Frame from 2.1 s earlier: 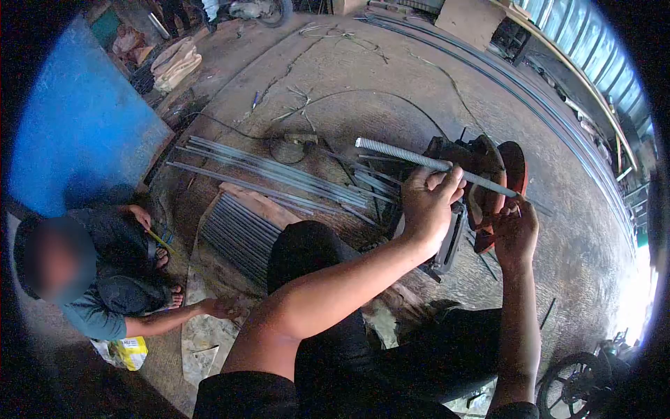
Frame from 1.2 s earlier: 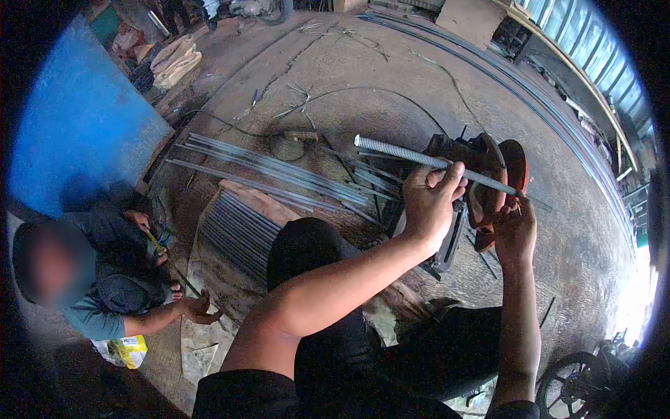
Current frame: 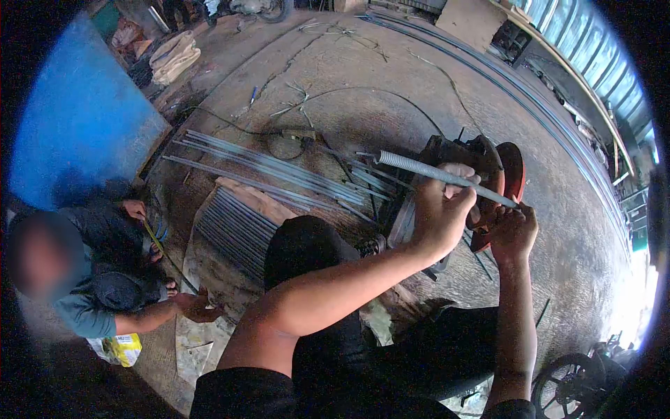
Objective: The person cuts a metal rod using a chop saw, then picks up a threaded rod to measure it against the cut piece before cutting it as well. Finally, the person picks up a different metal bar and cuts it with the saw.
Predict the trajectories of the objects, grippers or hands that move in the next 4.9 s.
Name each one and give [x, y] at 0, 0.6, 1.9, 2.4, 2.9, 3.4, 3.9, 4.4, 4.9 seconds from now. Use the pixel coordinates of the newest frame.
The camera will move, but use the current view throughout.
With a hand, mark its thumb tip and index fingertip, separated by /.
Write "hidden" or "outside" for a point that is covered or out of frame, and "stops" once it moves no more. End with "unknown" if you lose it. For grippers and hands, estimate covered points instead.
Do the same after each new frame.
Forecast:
threaded metal rod: [473, 188] [479, 187] [469, 176] [465, 177] [552, 198] [487, 268] [484, 259] [480, 255] [472, 253]
left hand: [477, 187]/[471, 176] [479, 187]/[475, 180] [465, 166]/[466, 174] [460, 168]/[459, 170] [555, 186]/[551, 179] [506, 202]/[499, 184] [513, 182]/[502, 169] [512, 176]/[499, 166] [513, 175]/[499, 167]
right hand: [520, 203]/[507, 195] [518, 204]/[509, 194] [515, 200]/[511, 187] [501, 208]/[502, 203] [552, 213]/[553, 206] [488, 267]/[483, 271] [485, 254]/[483, 250] [484, 248]/[476, 247] [474, 246]/[469, 242]

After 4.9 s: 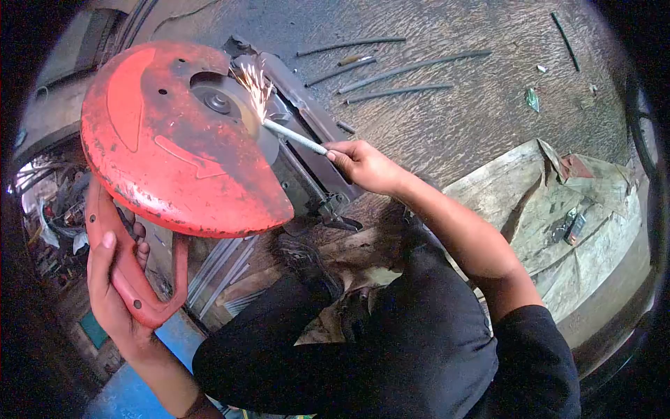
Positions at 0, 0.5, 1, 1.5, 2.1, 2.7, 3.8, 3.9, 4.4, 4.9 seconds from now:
threaded metal rod: [343, 160] [365, 133] [365, 122] [367, 136] [350, 159] [343, 159] [339, 159] [340, 160] [340, 156] [348, 158]
right hand: [328, 157]/[321, 152] [347, 138]/[337, 123] [349, 130]/[329, 114] [349, 147]/[335, 127] [332, 149]/[329, 166] [328, 155]/[336, 158] [326, 159]/[318, 148] [328, 158]/[320, 145] [332, 161]/[321, 143] [336, 153]/[327, 155]

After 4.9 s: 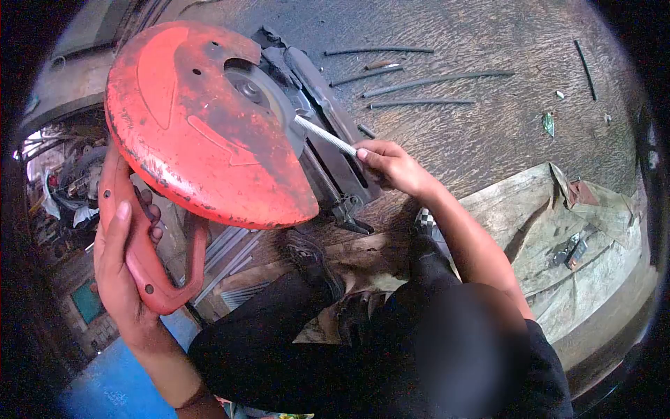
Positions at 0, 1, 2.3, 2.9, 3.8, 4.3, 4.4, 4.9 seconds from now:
right hand: [360, 155]/[349, 157] [356, 166]/[344, 142] [354, 169]/[341, 139] [355, 158]/[342, 152] [367, 172]/[345, 141] [351, 170]/[341, 149] [352, 170]/[340, 147] [354, 173]/[340, 142]

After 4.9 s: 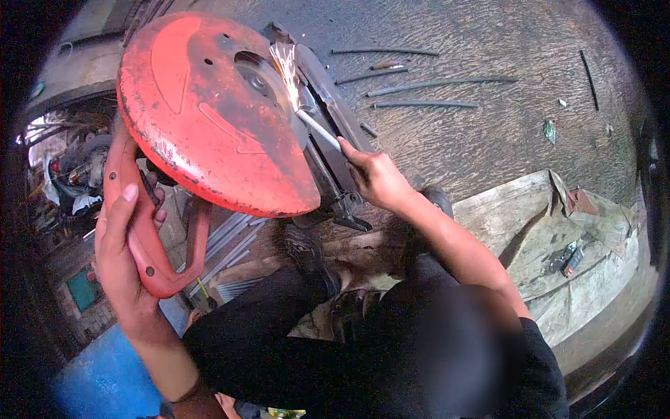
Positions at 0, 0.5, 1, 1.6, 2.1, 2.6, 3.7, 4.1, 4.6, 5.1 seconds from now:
threaded metal rod: [362, 164] [361, 163] [362, 164] [361, 170] [374, 154] [388, 83] [395, 80] [387, 70] [389, 66] [393, 83]
right hand: [355, 170]/[343, 138] [356, 169]/[340, 138] [357, 170]/[341, 138] [348, 164]/[335, 151] [360, 152]/[354, 136] [361, 94]/[358, 85] [369, 100]/[361, 93] [365, 89]/[357, 84] [366, 89]/[357, 84] [368, 105]/[361, 94]

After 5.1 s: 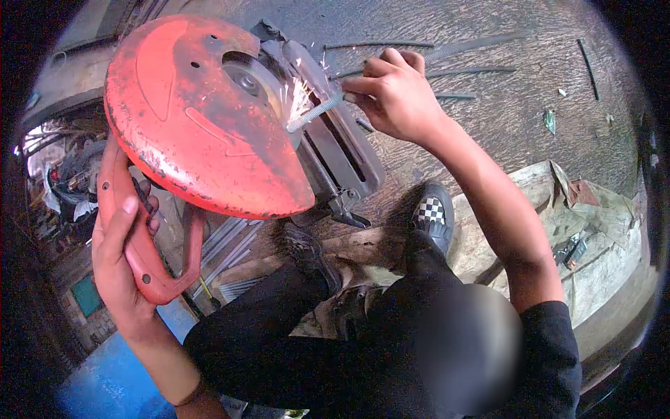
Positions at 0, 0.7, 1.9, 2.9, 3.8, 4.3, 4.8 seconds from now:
threaded metal rod: [384, 75] [379, 61] [374, 146] [364, 144] [386, 90] [386, 90] [382, 82]
right hand: [360, 99]/[352, 89] [352, 84]/[345, 77] [357, 136]/[367, 155] [349, 143]/[350, 138] [361, 101]/[357, 93] [366, 108]/[356, 96] [361, 96]/[353, 87]

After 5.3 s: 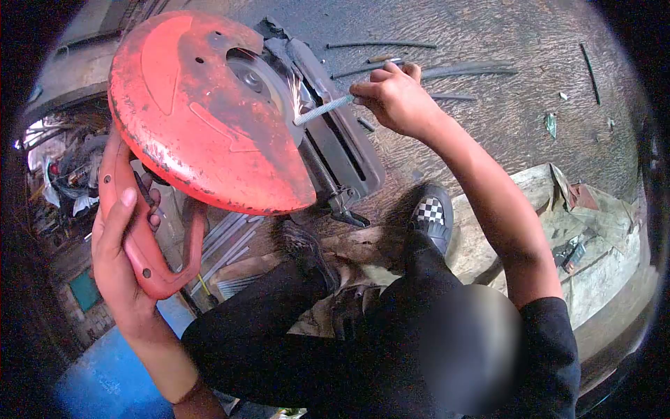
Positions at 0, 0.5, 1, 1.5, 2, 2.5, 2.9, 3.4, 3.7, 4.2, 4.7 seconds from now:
threaded metal rod: [389, 84] [386, 73] [386, 71] [386, 72] [382, 72] [385, 75] [411, 122] [386, 157] [382, 157] [374, 166] [366, 170]
red chop saw: [203, 120] [203, 122] [204, 121] [205, 121] [206, 122] [206, 121] [200, 120] [175, 130] [180, 129] [192, 122] [199, 119]
left hand: [125, 188]/[132, 174] [128, 188]/[135, 174] [127, 190]/[133, 173] [133, 190]/[137, 177] [129, 191]/[134, 174] [127, 190]/[132, 174] [125, 199]/[127, 171] [119, 202]/[126, 171] [119, 200]/[126, 174] [112, 190]/[125, 169] [109, 193]/[121, 173]
right hand: [367, 101]/[357, 93] [362, 90]/[354, 85] [366, 90]/[355, 88] [367, 90]/[358, 79] [364, 87]/[353, 83] [363, 93]/[354, 87] [383, 123]/[385, 123] [371, 133]/[382, 164] [367, 139]/[375, 165] [354, 154]/[359, 165] [346, 161]/[354, 165]

